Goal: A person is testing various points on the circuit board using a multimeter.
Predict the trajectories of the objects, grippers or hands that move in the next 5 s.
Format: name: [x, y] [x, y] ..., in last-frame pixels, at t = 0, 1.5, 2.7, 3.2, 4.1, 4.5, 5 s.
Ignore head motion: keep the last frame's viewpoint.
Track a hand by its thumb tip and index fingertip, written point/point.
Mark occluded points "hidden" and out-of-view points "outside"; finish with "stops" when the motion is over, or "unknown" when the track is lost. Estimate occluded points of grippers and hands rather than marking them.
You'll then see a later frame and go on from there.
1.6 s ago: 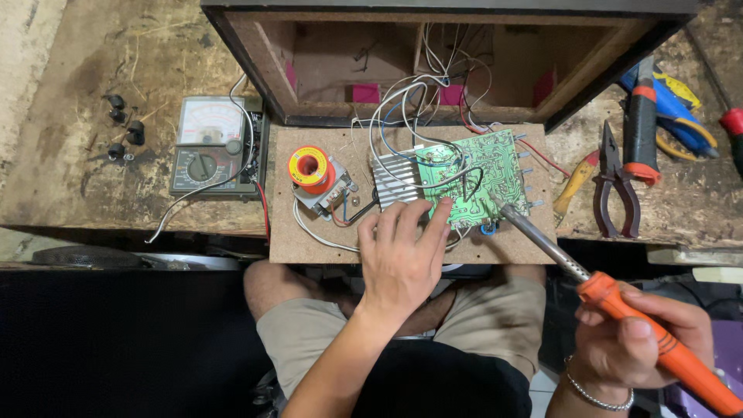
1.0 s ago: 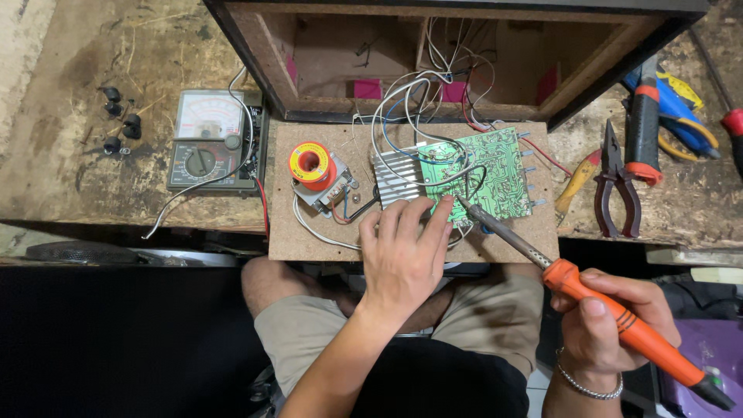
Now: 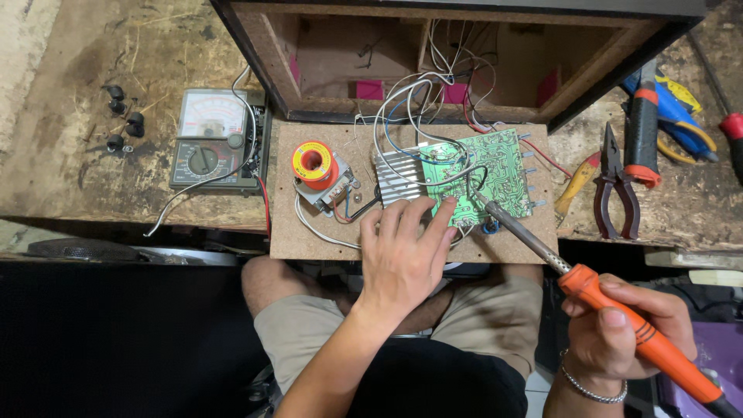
orange-handled soldering iron: [601, 300] [717, 290] [678, 223] [679, 228] [687, 220] outside outside
left hand: [450, 227]/[453, 201] [457, 224]/[459, 197] [451, 219]/[444, 189] [454, 218]/[441, 187] [455, 222]/[449, 189] [419, 260]/[408, 238] [286, 255]/[252, 242]
right hand: [615, 312]/[617, 296] [698, 301]/[734, 288] [677, 197]/[674, 196] [681, 201]/[670, 203] [679, 200]/[683, 196] outside outside

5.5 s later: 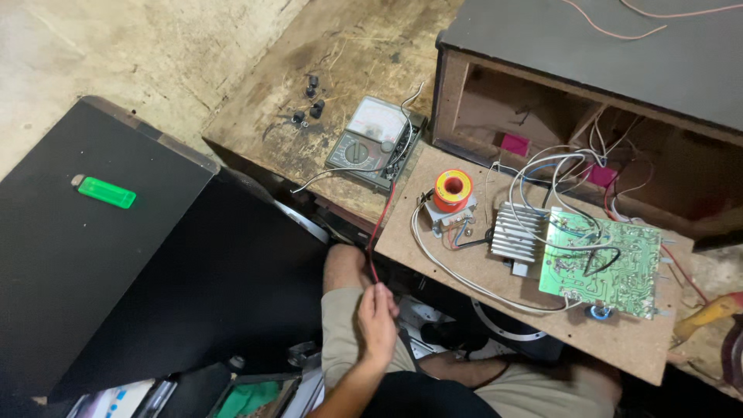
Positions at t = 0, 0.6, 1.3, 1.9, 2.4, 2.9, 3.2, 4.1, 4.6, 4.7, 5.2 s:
red multimeter probe: hidden [458, 366] [462, 407] outside [389, 391] [402, 410] outside [431, 344] [440, 296] [490, 282] [510, 276]
black multimeter probe: hidden [467, 363] [673, 412] [503, 396] [578, 414] [522, 410] [493, 408] [610, 413] [621, 322] [611, 317] [599, 299]
left hand: [379, 287]/[390, 296] [375, 312]/[395, 278] outside/[237, 404] outside/[455, 415] [403, 376]/[388, 380] [168, 388]/[139, 385] [442, 399]/[413, 399] [289, 386]/[270, 374] [457, 304]/[456, 290] [519, 284]/[516, 274] [536, 271]/[534, 261]
right hand: [701, 395]/[675, 347] [468, 375]/[463, 375] [655, 390]/[653, 372] [537, 407]/[488, 386] [615, 407]/[562, 351] [551, 384]/[568, 362] [470, 398]/[473, 403] [634, 399]/[565, 375] [605, 312]/[604, 299] [586, 297]/[591, 290] [576, 275]/[578, 277]

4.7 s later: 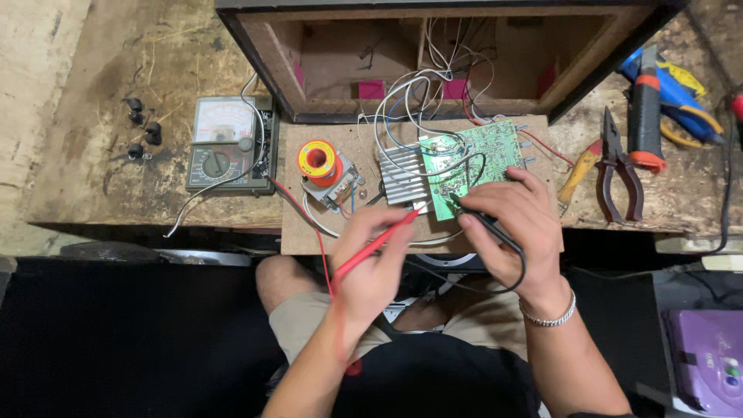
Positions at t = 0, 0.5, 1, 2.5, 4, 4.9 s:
red multimeter probe: [378, 242] [399, 225] [406, 224] stops
black multimeter probe: [488, 223] [477, 209] [480, 211] [484, 213] [486, 221] [485, 227]
left hand: [405, 230]/[399, 221] [417, 209]/[413, 200] [422, 209]/[417, 200] [421, 212]/[418, 204] stops
right hand: [462, 215]/[464, 206] [451, 197]/[454, 197] [454, 197]/[456, 201] [457, 196]/[461, 202] [459, 204]/[462, 210] [457, 208]/[458, 213]

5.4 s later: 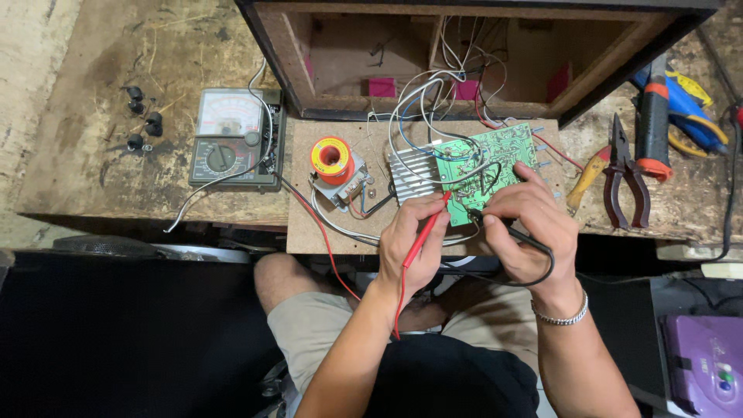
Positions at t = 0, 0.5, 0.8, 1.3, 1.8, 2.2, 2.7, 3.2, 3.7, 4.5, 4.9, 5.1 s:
red multimeter probe: [426, 230] [429, 231] [427, 229] [441, 253] [443, 257] [442, 254] [442, 254] [441, 253] [440, 254] [445, 250] stops
left hand: [444, 215]/[441, 209] [445, 215]/[441, 207] [445, 217]/[441, 208] [458, 235]/[452, 226] [461, 240]/[454, 232] [460, 237]/[452, 229] [459, 236]/[452, 228] [459, 235]/[452, 228] [458, 236]/[453, 230] [465, 232]/[459, 223] [467, 233]/[462, 227] [467, 233]/[463, 228]
right hand: [480, 212]/[481, 216] [478, 215]/[478, 216] [482, 214]/[482, 216] [487, 214]/[486, 217] [485, 217]/[485, 215] [478, 216]/[478, 209] [477, 212]/[478, 210] [477, 209]/[478, 208] [477, 204]/[479, 204] [500, 212]/[497, 212] stops

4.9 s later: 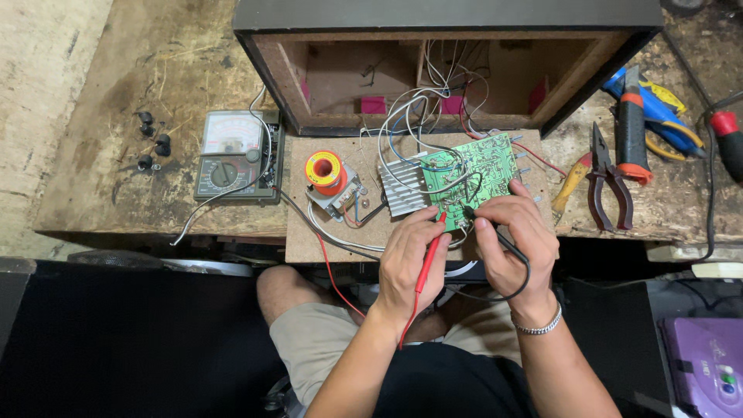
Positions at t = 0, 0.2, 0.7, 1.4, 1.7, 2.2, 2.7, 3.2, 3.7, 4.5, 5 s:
left hand: [448, 233]/[443, 228] [449, 233]/[444, 229] [448, 234]/[443, 227] [456, 227]/[453, 217] stops

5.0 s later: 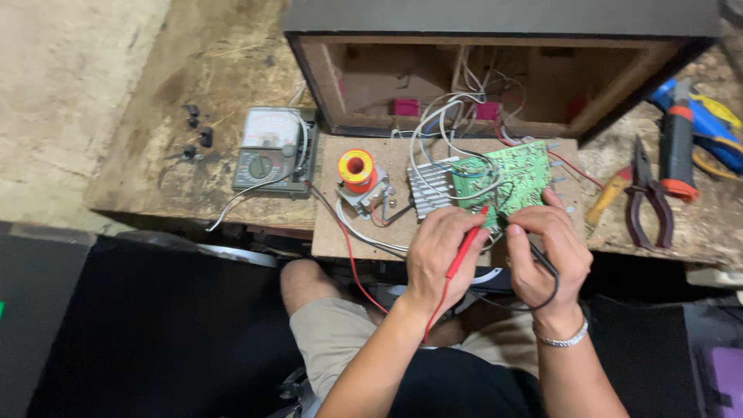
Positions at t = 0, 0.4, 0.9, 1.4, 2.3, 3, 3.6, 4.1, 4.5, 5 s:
red multimeter probe: [466, 244] [464, 247] [464, 248] [465, 248] [459, 251] [410, 313] [433, 331] [417, 305] [404, 286] hidden
black multimeter probe: [531, 246] [529, 243] [529, 243] [530, 242] [569, 250] [531, 317] [455, 336] [467, 310] [442, 324] [451, 310]
left hand: [487, 231]/[484, 221] [486, 233]/[483, 223] [487, 234]/[484, 225] [487, 234]/[484, 225] [483, 241]/[481, 229] [439, 297]/[433, 283] [448, 327]/[448, 307] [469, 310]/[472, 293] unknown
right hand: [512, 222]/[510, 224] [514, 221]/[512, 222] [512, 220]/[510, 221] [509, 220]/[508, 215] [553, 235]/[561, 223] [547, 312]/[529, 303] [444, 332]/[456, 324] [471, 311]/[468, 294] [447, 330]/[447, 320] [466, 313]/[460, 305]

